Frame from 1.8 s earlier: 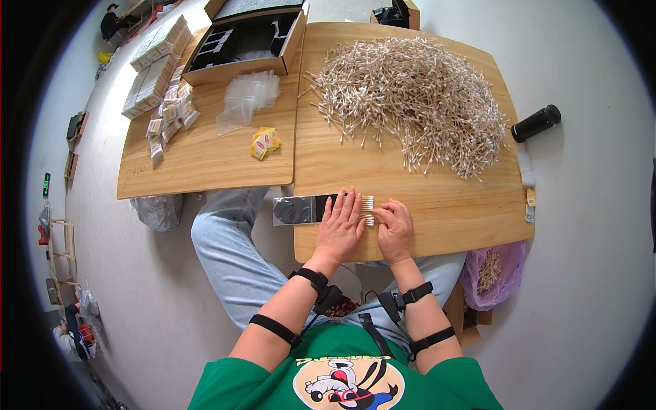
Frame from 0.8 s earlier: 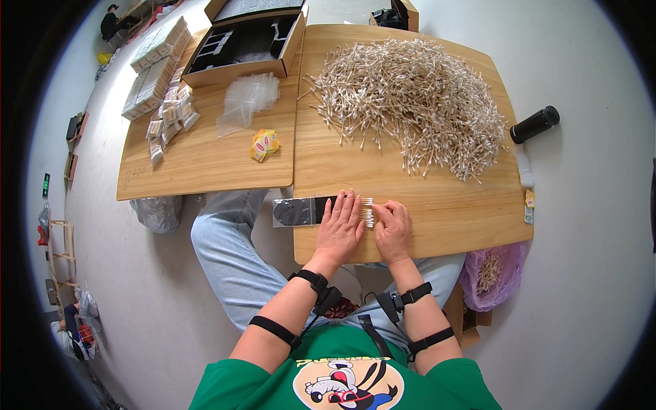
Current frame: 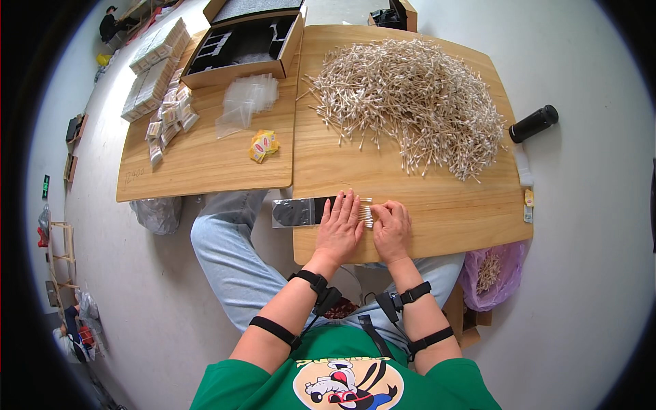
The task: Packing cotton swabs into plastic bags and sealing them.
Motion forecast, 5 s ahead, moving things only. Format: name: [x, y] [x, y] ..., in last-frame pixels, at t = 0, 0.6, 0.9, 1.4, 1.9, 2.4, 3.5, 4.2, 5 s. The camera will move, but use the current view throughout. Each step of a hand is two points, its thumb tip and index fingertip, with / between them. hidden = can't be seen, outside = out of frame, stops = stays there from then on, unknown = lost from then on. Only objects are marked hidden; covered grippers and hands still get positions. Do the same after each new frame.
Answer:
row of cotton swabs: [364, 215] [365, 215] [367, 212] hidden hidden hidden [324, 208] [319, 208] hidden
single cotton swab: [365, 200] [364, 200] [381, 169] stops
right hand: [379, 219]/[374, 204] [373, 213]/[368, 201] [373, 211]/[376, 190] [358, 221]/[360, 198] [358, 224]/[362, 200] [363, 226]/[367, 202] [339, 218]/[336, 192] [326, 221]/[340, 190] unknown

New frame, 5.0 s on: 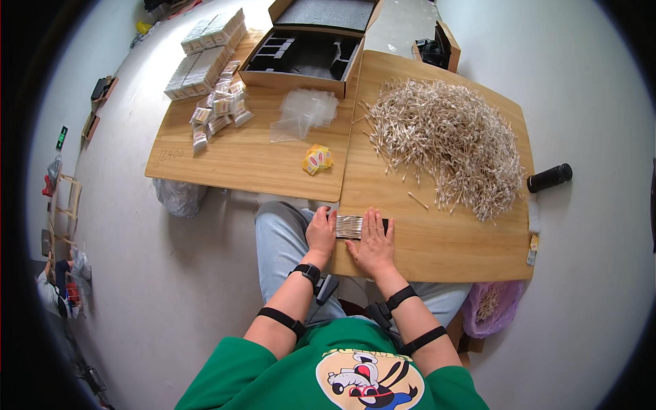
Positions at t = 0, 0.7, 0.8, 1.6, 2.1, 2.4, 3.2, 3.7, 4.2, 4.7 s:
left hand: [335, 211]/[327, 208] [327, 213]/[318, 211] [325, 213]/[317, 212] [327, 214]/[323, 216] [338, 216]/[314, 211] [329, 217]/[305, 206] [392, 252]/[396, 229] stops

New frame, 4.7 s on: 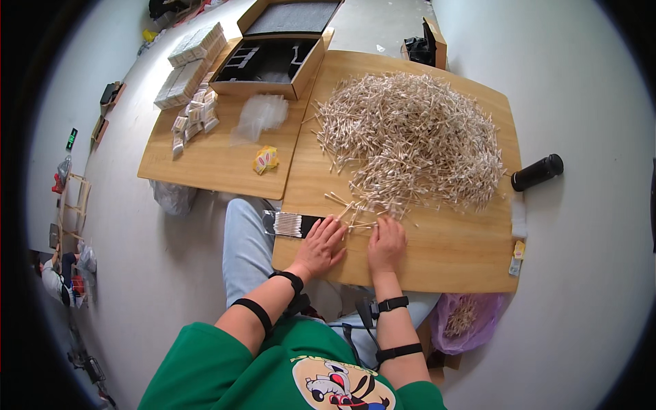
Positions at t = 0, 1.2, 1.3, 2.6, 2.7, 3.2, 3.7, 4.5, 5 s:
left hand: [343, 250]/[344, 226] [340, 248]/[344, 226] [340, 248]/[343, 226] [340, 244]/[341, 240] [340, 244]/[341, 240] [341, 244]/[338, 240] [341, 244]/[341, 239] [335, 237]/[337, 228] [340, 242]/[340, 233]
right hand: [377, 228]/[381, 218] [438, 271]/[432, 272] [446, 280]/[441, 280] [390, 232]/[391, 229] [395, 231]/[398, 228] [360, 265]/[363, 263] [351, 236]/[358, 229] [365, 238]/[367, 236] [369, 225]/[372, 218]

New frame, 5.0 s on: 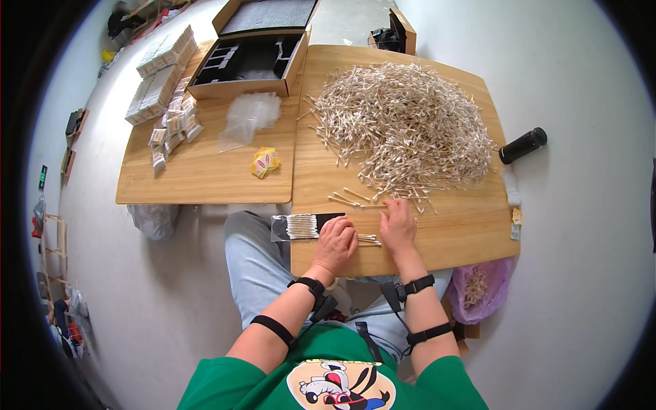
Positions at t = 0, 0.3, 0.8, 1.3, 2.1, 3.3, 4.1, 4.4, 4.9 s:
right hand: [380, 214]/[382, 207] [368, 225]/[370, 220] [361, 218]/[364, 215] [388, 222]/[392, 220] [364, 209]/[367, 205] [382, 216]/[387, 210] [354, 201]/[360, 204] [386, 200]/[391, 202] [377, 191]/[381, 188]

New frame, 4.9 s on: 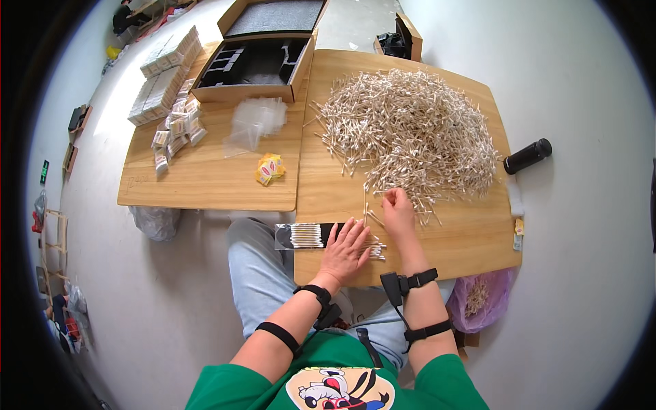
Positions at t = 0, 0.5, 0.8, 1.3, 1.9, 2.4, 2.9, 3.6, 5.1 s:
loose bunch of cotton swabs: [374, 248] [371, 250] [369, 251] [363, 248] [366, 248] [357, 248] [361, 249] stops
left hand: [368, 249]/[367, 227] [363, 247]/[361, 230] [359, 245]/[357, 230] [349, 242]/[349, 229] [346, 240]/[349, 231] [347, 239]/[349, 229] [355, 241]/[356, 233] [353, 239]/[353, 229] [353, 241]/[353, 226]
right hand: [382, 200]/[386, 197] [391, 221]/[395, 220] [380, 223]/[384, 222] [466, 251]/[462, 252] [409, 246]/[413, 247] [362, 234]/[367, 235] [361, 226]/[368, 225] [371, 242]/[376, 240] [378, 228]/[380, 227]

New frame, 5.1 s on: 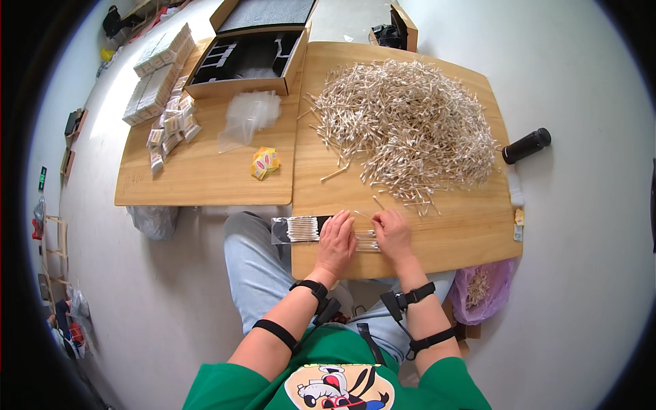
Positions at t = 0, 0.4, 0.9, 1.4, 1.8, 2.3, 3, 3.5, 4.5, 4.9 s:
single cotton swab: [366, 215] [377, 211] [382, 235] [381, 256] [382, 265] [377, 276] [370, 289] [365, 282] [359, 281] [355, 284]
left hand: [352, 233]/[352, 218] [352, 232]/[353, 220] [350, 233]/[353, 221] [382, 248]/[383, 248] [382, 260]/[382, 260] [377, 266]/[374, 267] [374, 271]/[372, 274] [368, 271]/[365, 275] [359, 263]/[362, 264] [360, 264]/[360, 269]
right hand: [377, 220]/[379, 219] [384, 218]/[384, 216] [387, 232]/[384, 232] [384, 256]/[379, 259] [385, 266]/[380, 270] [381, 279]/[375, 278] [373, 284]/[372, 285] [369, 284]/[371, 284] [366, 278]/[366, 273] [361, 280]/[363, 279]

